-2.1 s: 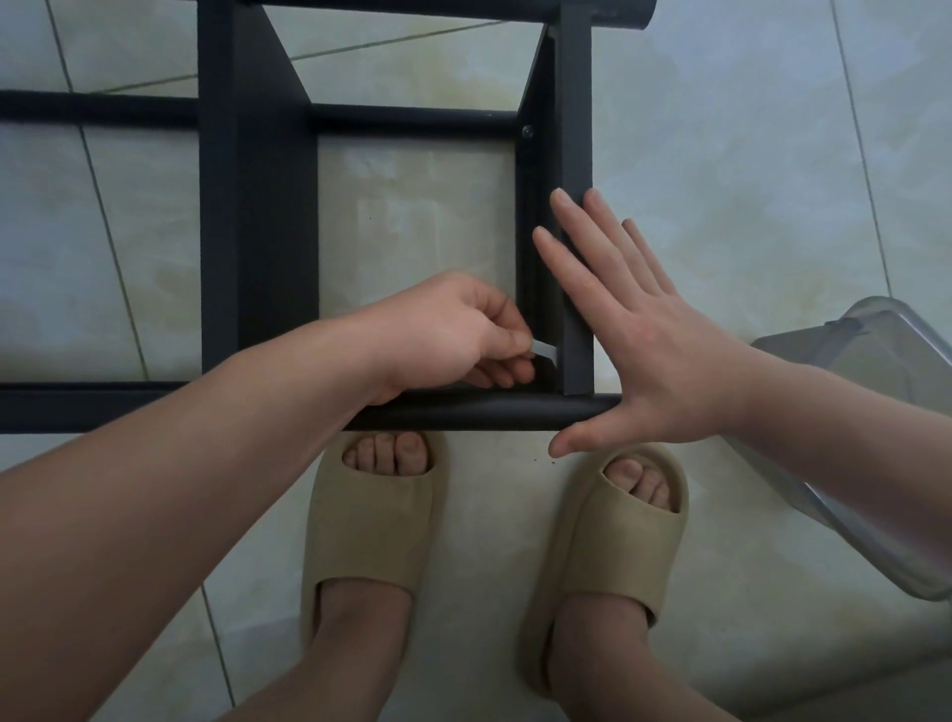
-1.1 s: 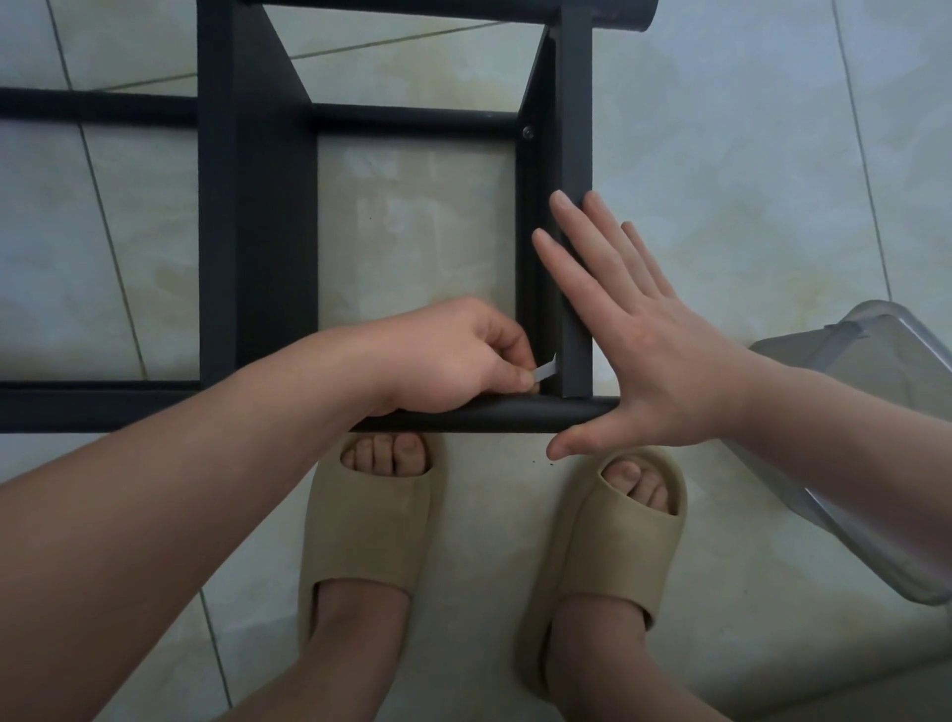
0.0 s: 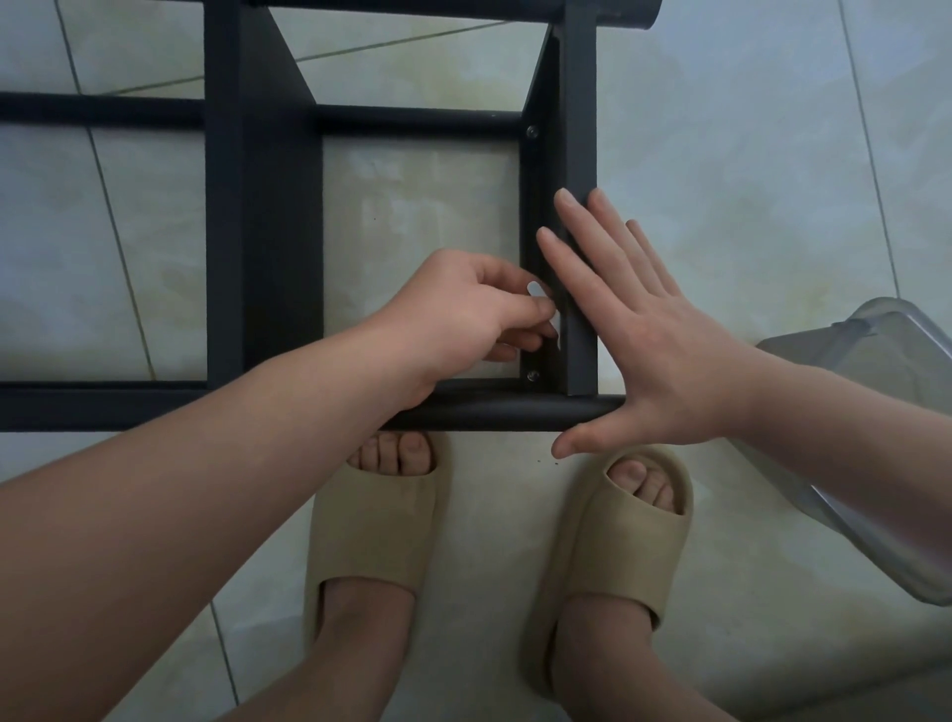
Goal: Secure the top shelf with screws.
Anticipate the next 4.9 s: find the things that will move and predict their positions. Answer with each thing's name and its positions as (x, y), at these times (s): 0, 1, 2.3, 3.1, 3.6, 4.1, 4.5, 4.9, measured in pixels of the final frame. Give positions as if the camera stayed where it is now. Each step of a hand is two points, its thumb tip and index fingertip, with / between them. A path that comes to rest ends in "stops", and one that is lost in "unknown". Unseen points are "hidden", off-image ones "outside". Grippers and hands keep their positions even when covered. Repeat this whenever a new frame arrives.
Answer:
small silver wrench: (546, 310) (549, 316) (537, 354) (533, 357) (545, 325) (546, 310) (545, 320) (546, 323)
left hand: (549, 303)/(550, 303) (552, 307)/(553, 318) (517, 348)/(526, 364) (531, 357)/(540, 354) (549, 315)/(550, 326) (548, 302)/(550, 307) (546, 312)/(548, 318) (547, 311)/(549, 319)

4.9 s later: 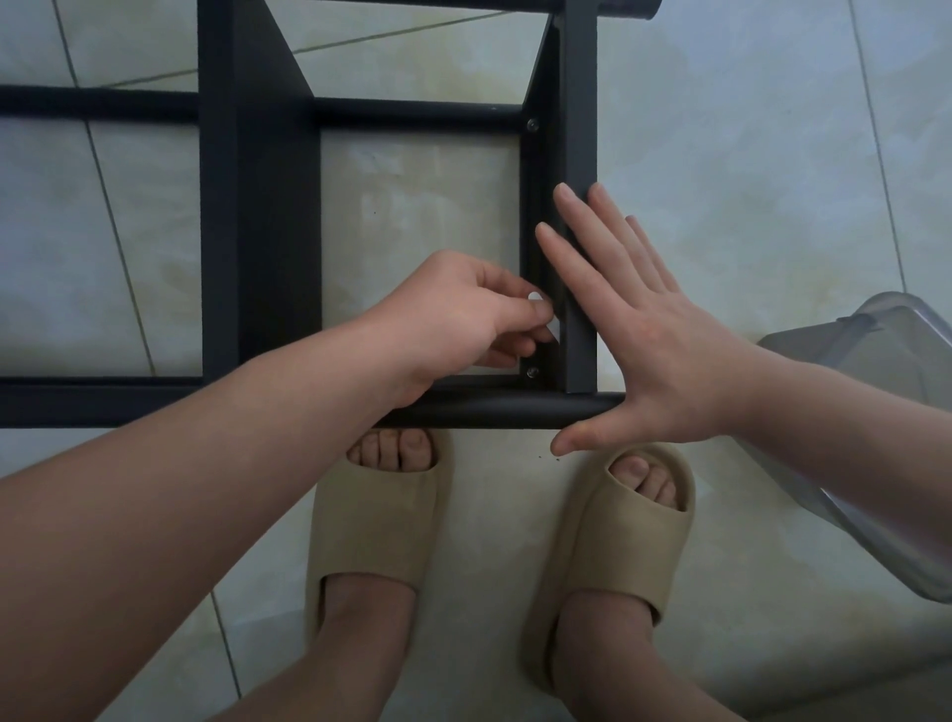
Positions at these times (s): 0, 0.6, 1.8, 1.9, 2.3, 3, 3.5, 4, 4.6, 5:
small silver wrench: (547, 319) (546, 326) (540, 354) (541, 358) (545, 364) (546, 314) (547, 318) (545, 323) stops
left hand: (548, 306)/(550, 314) (545, 312)/(547, 323) (520, 355)/(528, 369) (523, 363)/(531, 374) (538, 369)/(540, 379) (551, 307)/(552, 315) (551, 316)/(550, 322) (547, 316)/(545, 322) (549, 311)/(549, 322) (539, 315)/(547, 337)

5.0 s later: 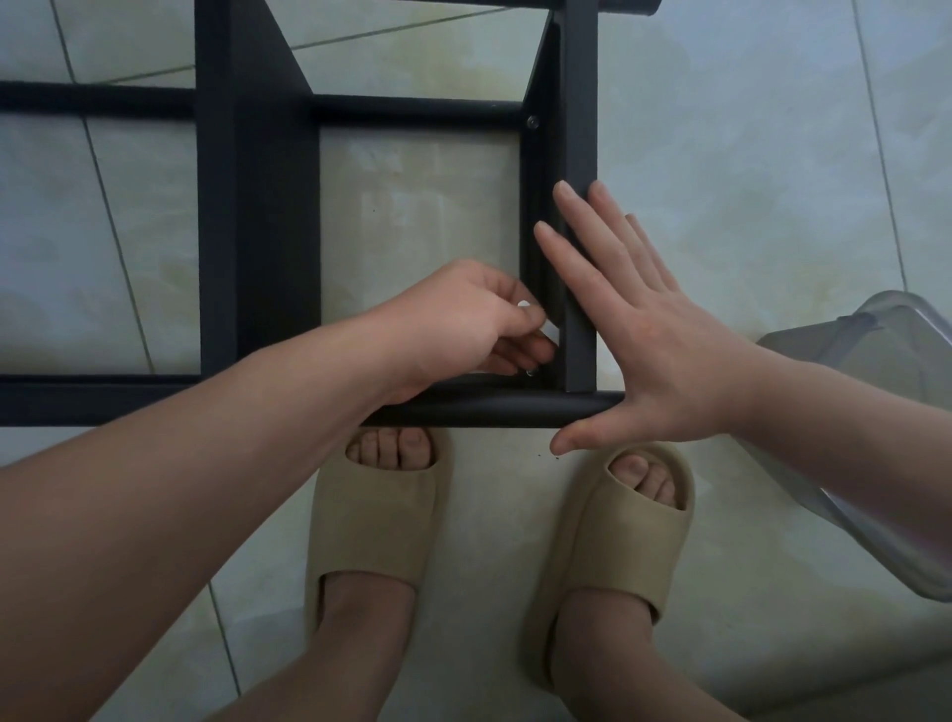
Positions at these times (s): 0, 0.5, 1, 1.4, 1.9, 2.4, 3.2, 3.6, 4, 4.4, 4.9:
small silver wrench: (544, 326) (539, 343) (537, 356) (539, 367) (461, 167) outside (377, 305) outside outside outside outside
black three-tier shelf rack: (260, 201) (258, 200) (258, 200) (258, 200) (222, 150) (258, 231) outside outside outside outside outside
left hand: (538, 313)/(546, 335) (521, 334)/(531, 353) (523, 361)/(531, 375) (531, 372)/(528, 392) (435, 173)/(425, 200) outside (223, 346)/(256, 314) outside outside outside outside
right hand: (531, 430)/(542, 226) (530, 429)/(541, 223) (529, 431)/(539, 225) (532, 432)/(539, 227) (573, 268)/(557, 150) (526, 76)/outside (644, 557)/(755, 429) outside outside outside outside

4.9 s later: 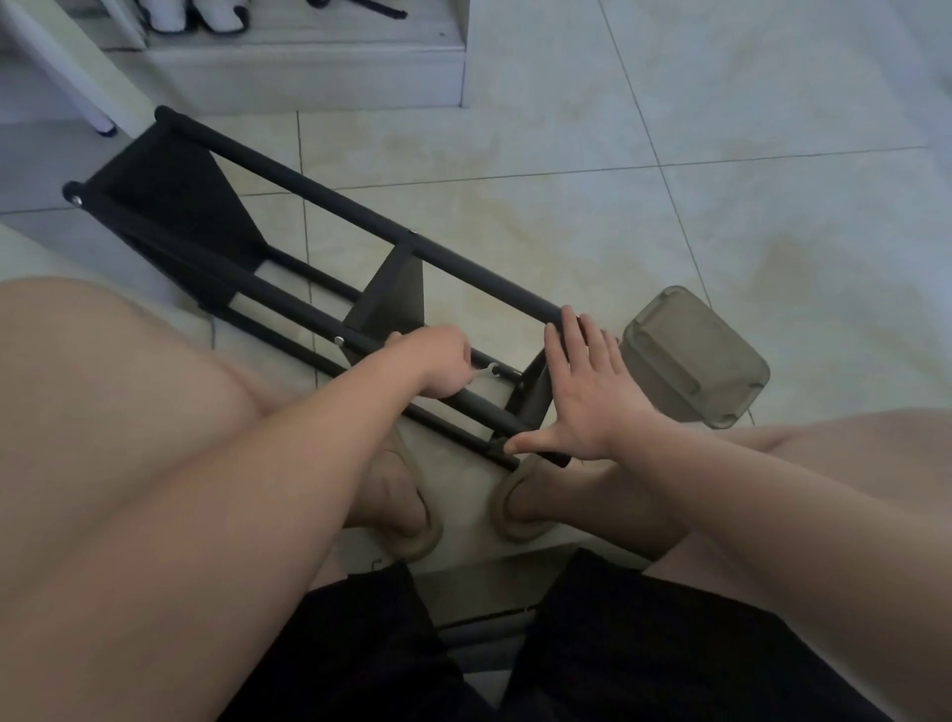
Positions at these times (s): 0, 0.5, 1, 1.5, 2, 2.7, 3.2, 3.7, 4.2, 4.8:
small silver wrench: (483, 371) (517, 375) (524, 383) (526, 378) (527, 378) (527, 380) (525, 384) (523, 389) (519, 393) (515, 400)
left hand: (466, 366)/(461, 379) (510, 389)/(514, 390) (527, 373)/(525, 369) (526, 370)/(528, 375) (525, 367)/(528, 373) (527, 371)/(529, 377) (526, 370)/(526, 391) (520, 372)/(522, 395) (511, 376)/(513, 395) (502, 391)/(504, 408)

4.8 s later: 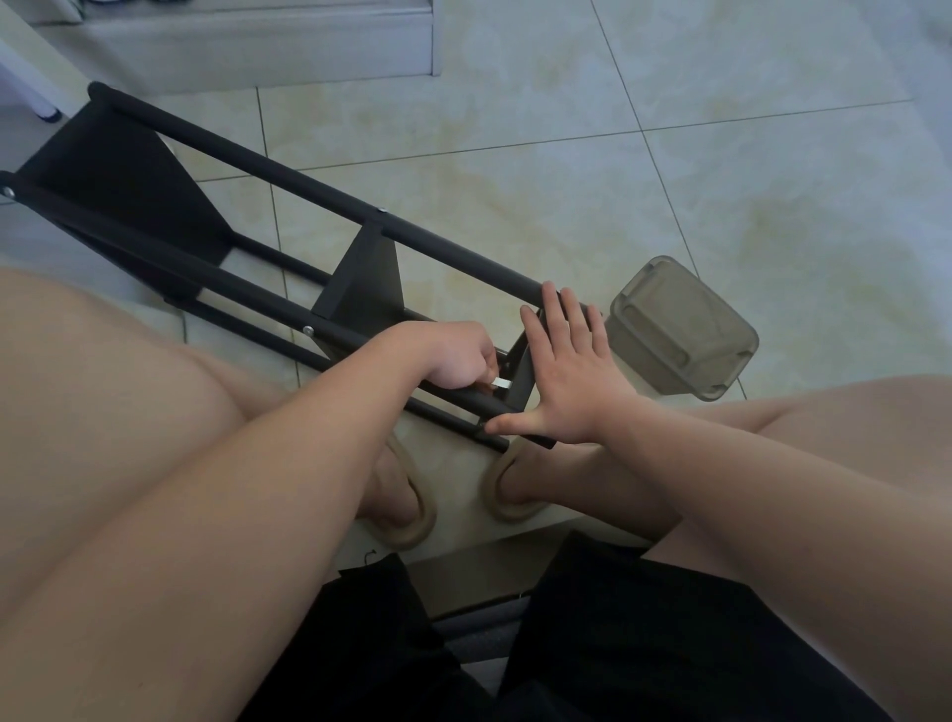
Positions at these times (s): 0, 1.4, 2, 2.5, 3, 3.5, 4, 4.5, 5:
small silver wrench: (500, 383) (504, 367) (507, 363) (510, 359) (508, 353) (516, 353) (514, 359) stops
left hand: (486, 375)/(489, 392) (518, 349)/(510, 361) (509, 359)/(511, 349) (500, 351)/(505, 338) (504, 343)/(510, 337) (512, 340)/(513, 342) (511, 346)/(516, 349) (509, 347)/(514, 352) (507, 349)/(509, 358)
right hand: (482, 422)/(528, 303) (481, 421)/(527, 306) (480, 422)/(521, 309) (481, 420)/(526, 303) (483, 423)/(548, 299) stops

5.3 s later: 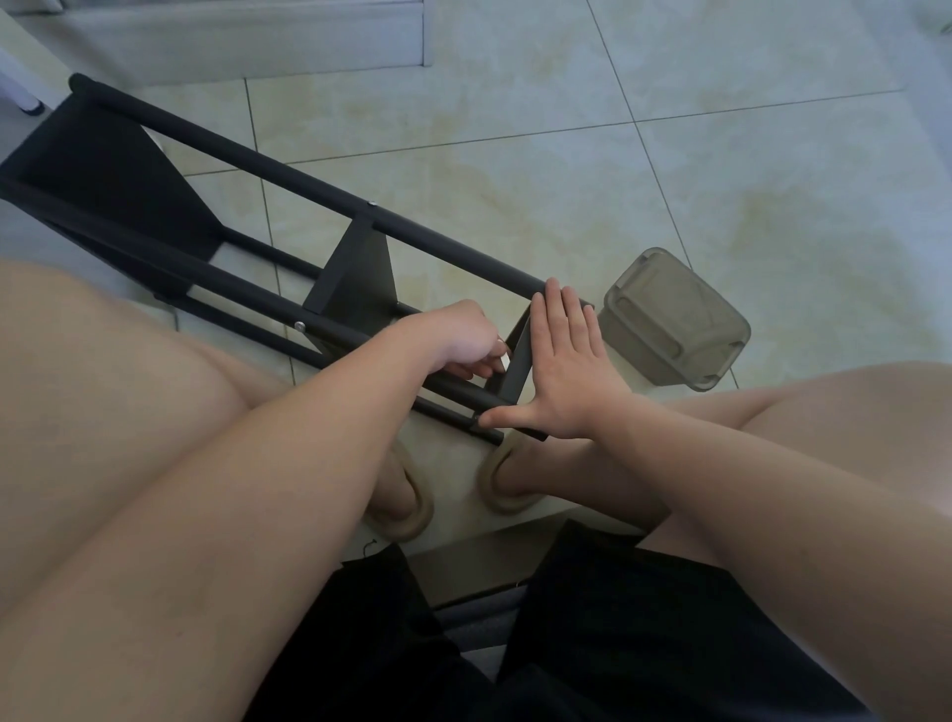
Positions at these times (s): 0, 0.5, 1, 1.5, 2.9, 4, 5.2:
small silver wrench: (504, 359) (499, 363) (495, 369) (492, 380) (507, 346) (504, 357) (493, 368)
left hand: (497, 344)/(502, 359) (489, 345)/(497, 362) (479, 359)/(480, 380) (477, 372)/(476, 382) (506, 334)/(508, 347) (498, 341)/(502, 359) (479, 360)/(486, 377)

